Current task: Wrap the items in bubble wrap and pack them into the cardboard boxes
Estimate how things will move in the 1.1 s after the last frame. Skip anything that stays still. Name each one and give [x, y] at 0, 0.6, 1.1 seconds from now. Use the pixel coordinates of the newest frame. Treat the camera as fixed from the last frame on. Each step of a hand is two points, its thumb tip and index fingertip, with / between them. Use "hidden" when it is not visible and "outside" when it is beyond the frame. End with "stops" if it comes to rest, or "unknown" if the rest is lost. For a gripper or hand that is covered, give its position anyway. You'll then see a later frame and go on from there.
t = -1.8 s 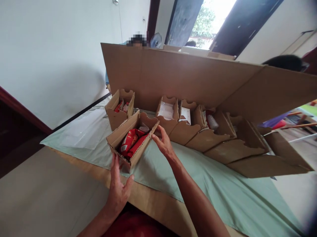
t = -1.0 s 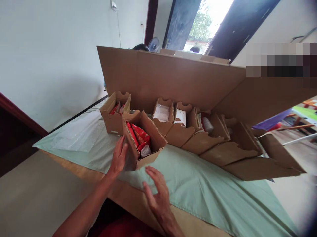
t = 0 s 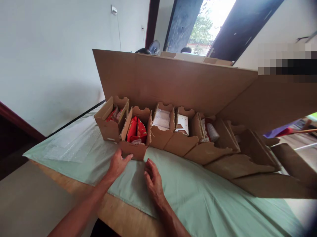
cardboard box with red snack packets: [136, 134] [140, 123] [140, 123]
left hand: [131, 153]/[128, 149] [133, 139]/[130, 134] [127, 142]/[126, 137]

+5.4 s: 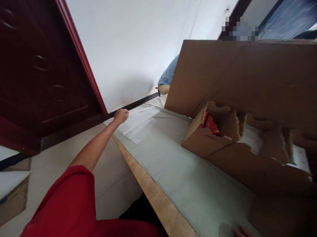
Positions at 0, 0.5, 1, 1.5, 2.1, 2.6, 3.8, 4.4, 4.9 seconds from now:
bubble wrap sheet: [139, 128] [139, 128] [138, 122] [185, 147] [181, 170] [196, 193] outside outside outside
left hand: [126, 114]/[129, 113] [126, 115]/[128, 114] [126, 112]/[128, 112] [131, 133]/[131, 130] [146, 146]/[148, 136] [175, 185]/[180, 179] [200, 194]/[197, 191] outside [196, 226]/[206, 210]

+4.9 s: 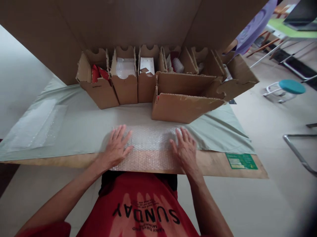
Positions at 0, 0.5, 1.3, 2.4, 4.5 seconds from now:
bubble wrap sheet: [150, 147] [150, 149] [148, 150] [150, 146] [145, 138]
left hand: [130, 145]/[131, 132] [130, 149]/[131, 136] [117, 165]/[125, 160] [119, 141]/[116, 134] [135, 119]/[139, 115]
right hand: [169, 139]/[172, 130] [174, 141]/[177, 131] [180, 171]/[174, 168] [182, 154]/[191, 146] unknown

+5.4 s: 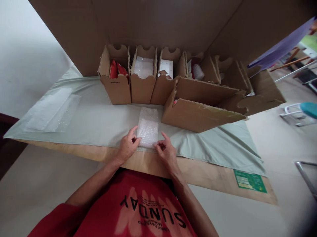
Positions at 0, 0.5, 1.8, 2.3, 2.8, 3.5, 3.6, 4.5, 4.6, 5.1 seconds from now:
bubble wrap sheet: [148, 128] [146, 127] [145, 132] [145, 135] [145, 136] [153, 154] [157, 156] [238, 94] [235, 93] [210, 106]
left hand: [139, 137]/[138, 127] [136, 138]/[137, 126] [137, 136]/[137, 129] [136, 144]/[137, 133] [137, 141]/[134, 131] [150, 154]/[153, 145] [154, 155]/[158, 145] [191, 120]/[200, 121] stops
right hand: [155, 145]/[160, 132] [154, 142]/[155, 133] [152, 141]/[152, 134] [149, 143]/[145, 137] [150, 135]/[149, 130] [158, 156]/[159, 142] [163, 158]/[162, 149] [245, 96]/[250, 85] [240, 96]/[239, 94] [219, 105]/[214, 108]

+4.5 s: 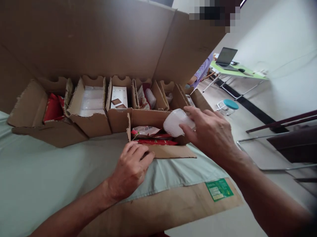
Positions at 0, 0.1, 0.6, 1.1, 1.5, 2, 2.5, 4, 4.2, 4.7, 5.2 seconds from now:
cardboard box with red and white packets: [159, 135] [159, 135] [158, 136] [161, 134] [159, 135] [114, 159] [84, 196] [7, 121] [13, 122] [8, 122] outside
bubble wrap sheet: [177, 122] [175, 120] [164, 128] [166, 129] [166, 129] [129, 145] [103, 173] hidden hidden hidden hidden
left hand: [145, 157]/[155, 155] [145, 157]/[155, 155] [144, 158]/[154, 157] [132, 155]/[129, 139] [143, 146]/[136, 130] [87, 194]/[93, 172] outside/[62, 213] [17, 152]/[7, 142] [20, 151]/[7, 143] [8, 150]/[3, 141] [2, 155]/outside
right hand: [183, 122]/[184, 111] [180, 122]/[180, 118] [170, 126]/[169, 128] [197, 132]/[196, 127] [177, 146]/[174, 141] [151, 177]/[150, 163] [121, 212]/[123, 187] [47, 168]/[46, 149] [56, 161]/[54, 147] [48, 161]/[47, 141] [56, 159]/[55, 143]

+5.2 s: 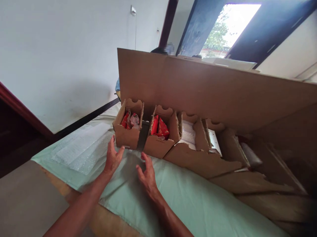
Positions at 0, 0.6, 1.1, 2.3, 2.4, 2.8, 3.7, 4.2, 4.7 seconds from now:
cardboard box with red snack packets: [161, 132] [162, 132] [152, 134] stops
cardboard box with white carton: [219, 146] [219, 146] [219, 146] [218, 155] [215, 156] [212, 156] [207, 151] stops
left hand: [122, 145]/[115, 135] [158, 139]/[161, 135] [160, 142]/[164, 133] [223, 166]/[219, 163] [222, 166]/[216, 164] [215, 168]/[217, 167] [188, 232]/[191, 214] outside outside
right hand: [138, 165]/[142, 152] [157, 166]/[164, 154] [164, 171]/[165, 161] [245, 201]/[253, 191] [243, 199]/[253, 189] [274, 216]/[274, 200] outside/[265, 234] outside outside

